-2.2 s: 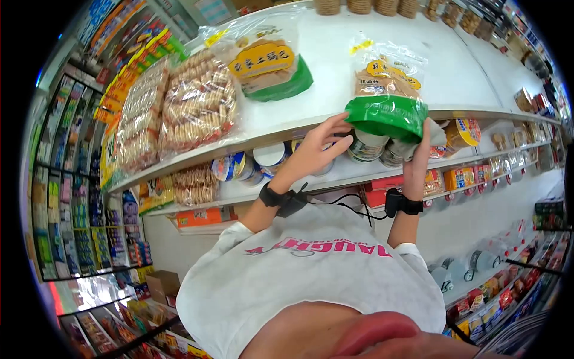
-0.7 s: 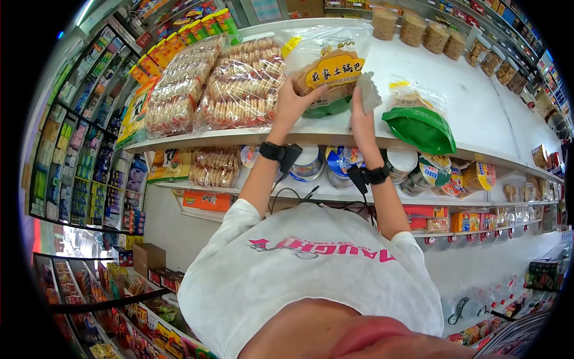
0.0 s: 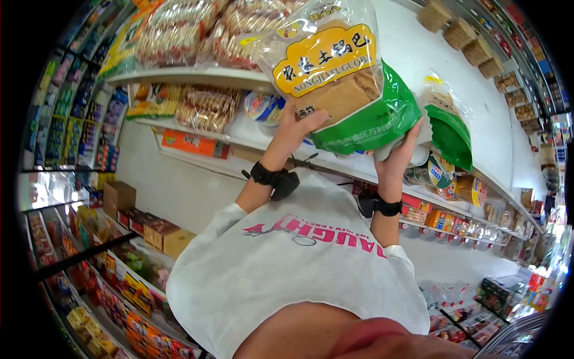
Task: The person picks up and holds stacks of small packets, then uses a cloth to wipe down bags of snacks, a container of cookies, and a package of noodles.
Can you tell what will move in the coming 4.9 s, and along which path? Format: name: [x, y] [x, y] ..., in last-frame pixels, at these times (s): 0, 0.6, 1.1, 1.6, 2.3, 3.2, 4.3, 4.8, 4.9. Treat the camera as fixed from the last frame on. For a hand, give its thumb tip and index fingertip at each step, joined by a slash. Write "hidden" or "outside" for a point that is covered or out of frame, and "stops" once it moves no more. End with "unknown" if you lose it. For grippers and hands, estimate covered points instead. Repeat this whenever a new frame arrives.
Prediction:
green and clear rice cracker bag with yellow label: [336, 76] [344, 84] [366, 104] [374, 120] [361, 100] [369, 97] [340, 93] [329, 82] [330, 83]
gray cleaning cloth: [414, 135] [348, 106] [404, 94] [409, 102] [418, 116] [411, 139] [409, 114] [427, 123] [418, 124]
left hand: [319, 108]/[313, 82] [332, 109]/[323, 82] [344, 107]/[341, 85] [358, 133]/[358, 104] [301, 113]/[309, 95] [308, 77]/[310, 67] [294, 109]/[311, 91] [286, 92]/[305, 78] [296, 95]/[311, 82]
right hand: [421, 122]/[404, 105] [333, 118]/[348, 84] [398, 98]/[403, 74] [397, 104]/[407, 77] [416, 119]/[423, 93] [387, 143]/[388, 120] [393, 116]/[396, 98] [418, 123]/[414, 111] [412, 124]/[409, 112]

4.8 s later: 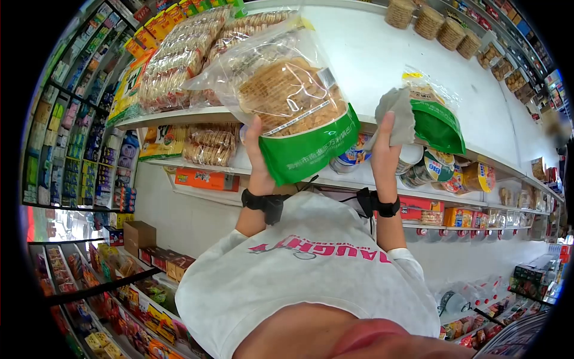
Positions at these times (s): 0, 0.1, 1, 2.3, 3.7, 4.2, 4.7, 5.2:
green and clear rice cracker bag with yellow label: [287, 101] [288, 100] [330, 121] [361, 79] [348, 39] [345, 46] [345, 48] [352, 47]
gray cleaning cloth: [396, 115] [387, 118] [393, 107] [387, 126] [398, 135] [477, 167] [450, 168] [438, 163]
left hand: [254, 117]/[274, 102] [263, 118]/[280, 104] [308, 139]/[311, 115] [323, 109]/[299, 81] [360, 70]/[333, 53] [355, 75]/[330, 57] [350, 75]/[329, 56] [347, 73]/[326, 54]
right hand: [385, 117]/[383, 107] [379, 119]/[377, 110] [373, 106]/[380, 84] [361, 128]/[371, 113] [407, 136]/[413, 110] [480, 162]/[480, 162] [468, 148]/[456, 142] [451, 145]/[449, 140]

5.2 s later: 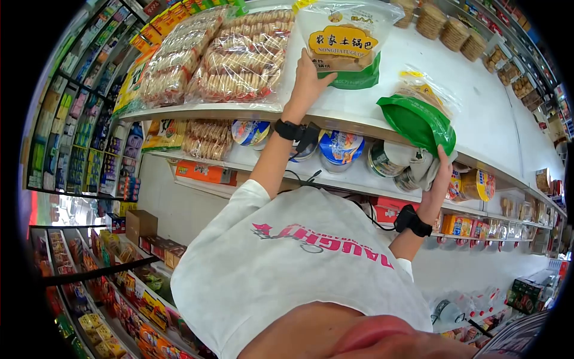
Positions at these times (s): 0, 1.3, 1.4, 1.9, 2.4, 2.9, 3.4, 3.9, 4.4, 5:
green and clear rice cracker bag with yellow label: [420, 112] [359, 71] [348, 64] [337, 69] [337, 63] stops
gray cleaning cloth: [427, 167] [406, 128] [392, 108] [385, 102] [400, 158] [387, 212] [441, 299] [433, 352] [479, 332] [500, 296]
left hand: [333, 71]/[312, 52] [340, 87]/[311, 59] [328, 81]/[301, 55] [324, 81]/[293, 55] [285, 109]/[277, 93] [281, 145]/[281, 135] [396, 239]/[401, 231] [474, 307]/[480, 303] [509, 256]/[511, 251] [505, 277]/[507, 273]
right hand: [442, 148]/[441, 143] [400, 122]/[417, 102] [387, 108]/[400, 87] [385, 108]/[391, 83] [414, 158]/[413, 151] [402, 212]/[400, 203] [448, 311]/[449, 298] outside/[437, 353] [480, 339]/[482, 332] [504, 300]/[503, 294]

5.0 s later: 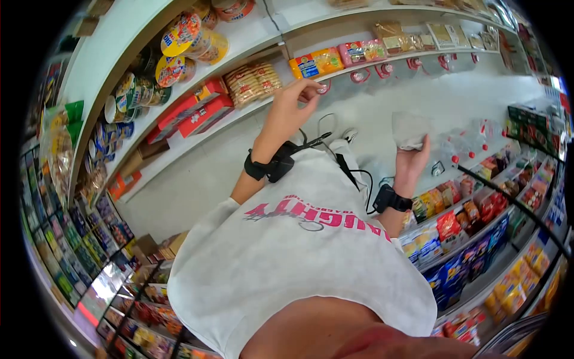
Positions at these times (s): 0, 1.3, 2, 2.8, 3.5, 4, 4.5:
gray cleaning cloth: [411, 130] [400, 51] [422, 0] outside outside outside outside
clear plastic box of round cookies: outside outside outside outside outside [344, 4] [337, 8]
left hand: [316, 97]/[319, 87] [341, 40]/[340, 40] outside/[325, 4] outside outside outside/[314, 1] outside/[310, 5]
right hand: [429, 137]/[422, 125] [409, 46]/[401, 42] [422, 0]/outside outside outside outside outside

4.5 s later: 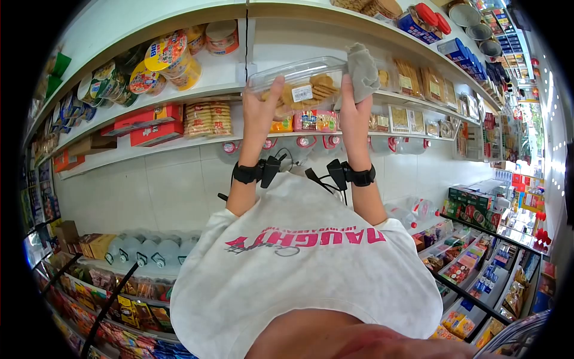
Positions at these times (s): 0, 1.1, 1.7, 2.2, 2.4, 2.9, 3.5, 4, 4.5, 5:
gray cleaning cloth: [361, 73] [367, 79] [369, 63] [357, 72] [357, 91] [383, 99] [405, 109] [412, 110] [448, 103] [448, 103]
clear plastic box of round cookies: [300, 87] [294, 83] [301, 99] [307, 101] [314, 103] [338, 102] [357, 106] [351, 86] [386, 132] [385, 132]
left hand: [282, 80]/[276, 79] [252, 76]/[244, 66] [245, 115]/[241, 95] [257, 92]/[256, 60] [284, 79]/[282, 76] [342, 81]/[319, 79] [379, 92]/[350, 84] [380, 95]/[363, 81] [417, 146]/[408, 99] [417, 140]/[404, 101]
right hand: [347, 78]/[353, 64] [371, 85]/[367, 73] [392, 90]/[362, 76] [377, 91]/[358, 81] [370, 91]/[345, 85] [396, 99]/[374, 91] [412, 109]/[398, 100] [417, 119]/[397, 105] [465, 117]/[440, 93] [455, 115]/[437, 98]

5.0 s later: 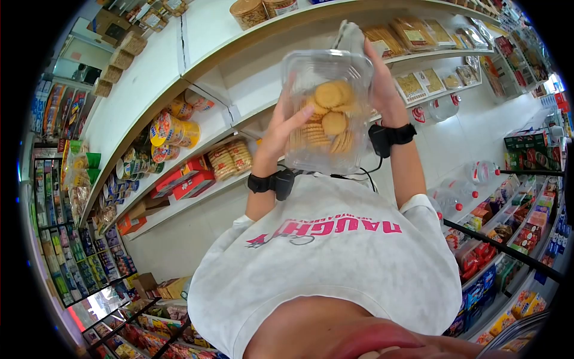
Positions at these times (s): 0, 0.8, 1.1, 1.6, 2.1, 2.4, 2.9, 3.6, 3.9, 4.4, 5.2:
gray cleaning cloth: [351, 40] [351, 76] [347, 85] [330, 87] [342, 63] [335, 90] [317, 84] [320, 76] [322, 72] [324, 68] [327, 68]
clear plastic box of round cookies: [326, 112] [304, 84] [307, 85] [290, 87] [314, 101] [305, 113] [273, 104] [248, 142] [256, 115] [280, 70] [294, 81]
left hand: [310, 107]/[298, 76] [273, 82]/[300, 79] [279, 80]/[302, 85] [284, 81]/[280, 70] [306, 107]/[301, 81] [298, 120]/[291, 85] [269, 124]/[244, 89] [239, 150]/[232, 131] [245, 124]/[225, 100] [266, 84]/[257, 80] [266, 73]/[271, 85]
right hand: [366, 45]/[339, 45] [344, 75]/[328, 72] [344, 79]/[320, 78] [319, 96]/[318, 86] [340, 63]/[334, 61] [333, 76]/[315, 80] [307, 81]/[305, 71] [277, 117]/[259, 124] [284, 113]/[273, 115] [318, 67]/[313, 66] [321, 69]/[322, 65]

